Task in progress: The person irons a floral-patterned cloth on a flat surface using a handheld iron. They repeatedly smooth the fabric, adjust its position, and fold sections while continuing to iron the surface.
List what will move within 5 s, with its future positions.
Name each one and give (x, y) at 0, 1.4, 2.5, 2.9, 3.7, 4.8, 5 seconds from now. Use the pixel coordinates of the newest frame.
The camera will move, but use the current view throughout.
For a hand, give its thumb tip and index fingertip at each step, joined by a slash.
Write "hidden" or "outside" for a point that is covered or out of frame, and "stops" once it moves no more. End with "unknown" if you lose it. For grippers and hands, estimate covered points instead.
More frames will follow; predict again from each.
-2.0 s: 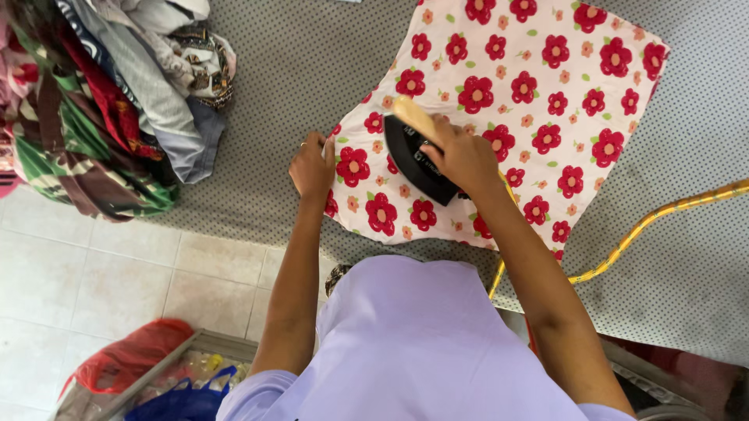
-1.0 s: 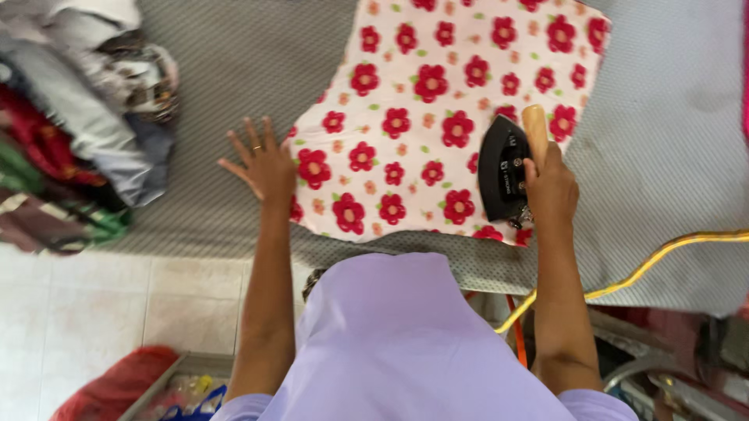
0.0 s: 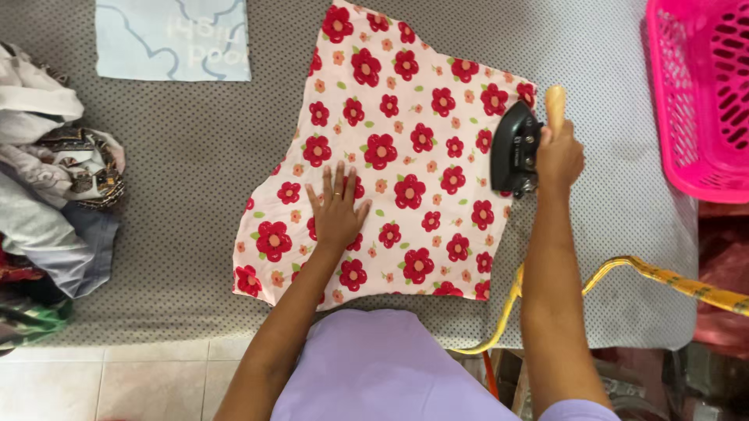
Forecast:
black iron with wooden handle: (523, 146) (454, 154) (423, 63) (398, 64) (373, 28) (395, 117) (457, 104)
left hand: (369, 202)/(353, 169) (367, 199)/(349, 166) (332, 141)/(317, 104) (326, 138)/(317, 107) (326, 140)/(314, 109) (318, 144)/(299, 112) (315, 144)/(297, 113)
right hand: (544, 128)/(563, 126) (469, 144)/(481, 122) (435, 43)/(452, 36) (409, 44)/(420, 22) (380, 1)/outside (399, 103)/(413, 82) (470, 87)/(486, 73)

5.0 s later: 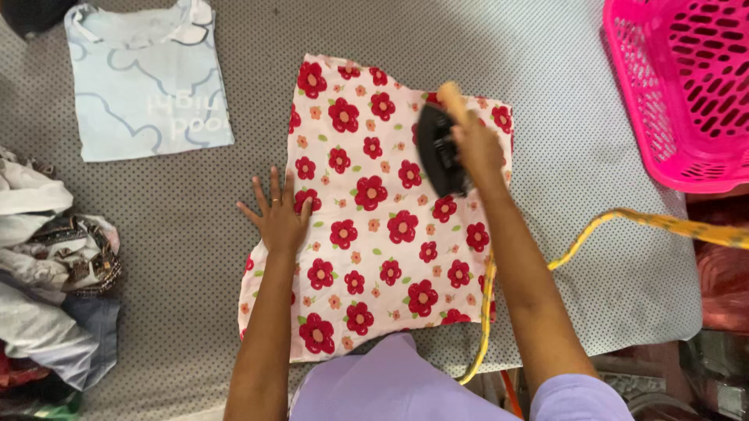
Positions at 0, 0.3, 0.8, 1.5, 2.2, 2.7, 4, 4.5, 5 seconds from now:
black iron with wooden handle: (445, 145) (502, 140) (469, 224) (439, 225) (400, 230) (374, 263) (382, 305) (503, 270) (484, 309)
left hand: (310, 201)/(288, 173) (311, 199)/(290, 171) (308, 204)/(287, 177) (346, 266)/(324, 237) (333, 274)/(309, 247) (321, 276)/(297, 251) (307, 283)/(290, 258) (313, 280)/(297, 259) (405, 279)/(385, 247)
right hand: (455, 129)/(469, 113) (517, 121)/(532, 120) (482, 223)/(488, 202) (448, 219)/(453, 197) (402, 221)/(413, 205) (378, 256)/(385, 234) (388, 309)/(378, 289) (515, 265)/(529, 252) (499, 307)/(507, 287)

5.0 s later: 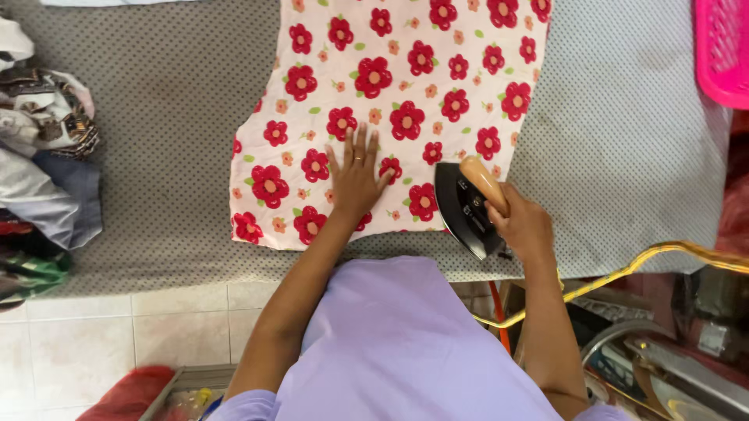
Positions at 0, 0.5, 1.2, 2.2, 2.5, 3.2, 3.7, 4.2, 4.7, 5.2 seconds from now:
black iron with wooden handle: (470, 207) (501, 157) (535, 96) (522, 26) (530, 13) (474, 23) (446, 2) outside (472, 42) (504, 57)
left hand: (392, 171)/(373, 131) (391, 172)/(372, 134) (396, 170)/(378, 130) (366, 98)/(348, 58) (368, 96)/(349, 58) (363, 93)/(344, 52) (361, 91)/(343, 48) (361, 88)/(342, 47) (358, 87)/(340, 47) (362, 94)/(344, 55)
right hand: (487, 206)/(499, 186) (514, 155)/(535, 139) (560, 76)/(577, 74) (546, 6)/outside outside (493, 5)/outside outside outside (487, 25)/outside (520, 44)/(535, 25)

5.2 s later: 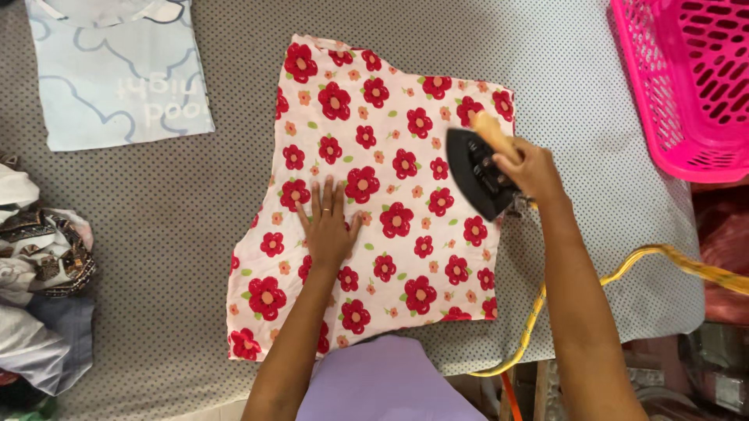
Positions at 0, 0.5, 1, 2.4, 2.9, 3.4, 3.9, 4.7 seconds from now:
black iron with wooden handle: (483, 168) (465, 244) (490, 190) (467, 230) (466, 230) (461, 217) (413, 237) (353, 275)
left hand: (359, 214)/(339, 183) (358, 222)/(350, 194) (377, 243)/(364, 214) (372, 249)/(360, 222) (373, 251)/(361, 223) (373, 251)/(359, 223) (355, 249)/(341, 222) (282, 263)/(269, 239)
right hand: (496, 158)/(505, 140) (477, 236)/(490, 215) (505, 175)/(527, 171) (481, 217)/(501, 214) (479, 222)/(495, 209) (473, 200)/(496, 194) (420, 230)/(430, 211) (359, 275)/(369, 255)

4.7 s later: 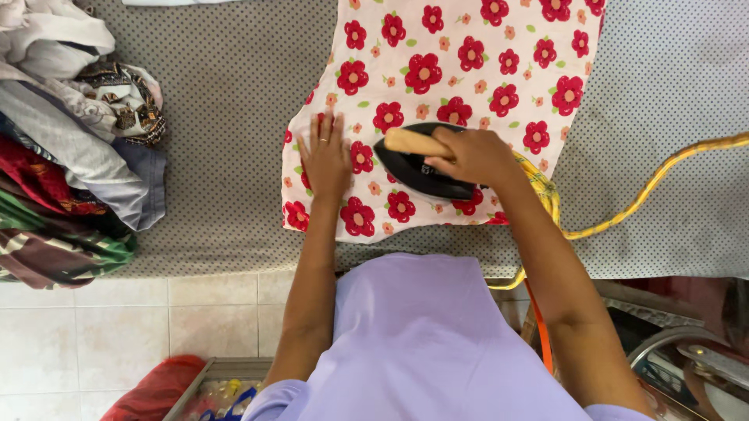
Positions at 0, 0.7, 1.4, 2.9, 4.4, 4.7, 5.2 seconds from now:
black iron with wooden handle: (426, 159) (375, 160) (364, 175) (662, 153) stops
pink top with red flowers: (439, 96) (444, 89) (450, 90) (450, 90) (455, 127) (456, 223) (453, 103)
left hand: (348, 142)/(340, 113) (295, 145)/(283, 140) (299, 160)/(292, 134) (426, 225)/(443, 176) (345, 198)/(353, 193) (308, 297)/(327, 279) outside
right hand: (430, 162)/(444, 144) (374, 161)/(387, 142) (359, 176)/(371, 155) (547, 203)/(571, 169) (575, 218)/(559, 202) (666, 243)/(644, 232) (628, 58)/(617, 36)

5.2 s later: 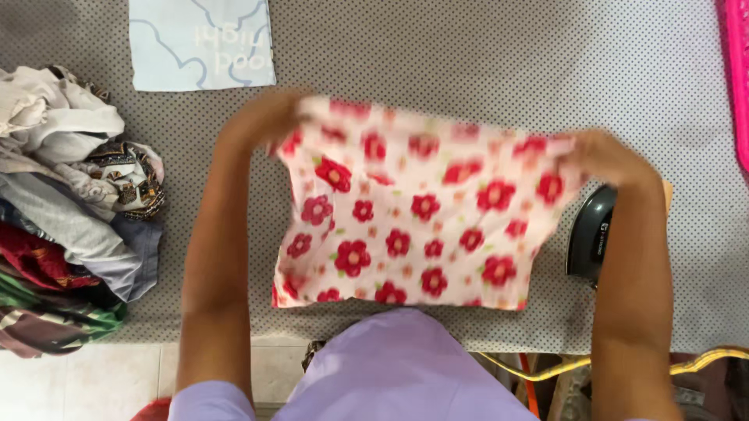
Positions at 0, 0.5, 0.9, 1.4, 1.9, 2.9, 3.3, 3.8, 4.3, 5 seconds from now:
black iron with wooden handle: (594, 234) (594, 234) (594, 234) (594, 234) (594, 234) (478, 282) (507, 262) (443, 265) (400, 268) (365, 281)
pink top with red flowers: (415, 205) (407, 123) (396, 144) (397, 194) (407, 224) (407, 224) (407, 224) (401, 218) (394, 218) (391, 232)
left hand: (302, 124)/(310, 108) (279, 173)/(253, 163) (294, 239)/(280, 236) (284, 328)/(259, 310) (358, 287)/(334, 258) (420, 275)/(408, 242) (341, 253)/(323, 224) (294, 245)/(273, 240) (287, 240)/(276, 245) (292, 310)/(271, 305)
right hand: (563, 167)/(551, 147) (509, 205)/(534, 196) (502, 218)/(512, 222) (512, 296)/(526, 294) (643, 290)/(686, 291) (491, 284)/(508, 275) (518, 262)/(539, 257) (452, 263)/(466, 248) (405, 266)/(416, 248) (364, 281)/(371, 257)

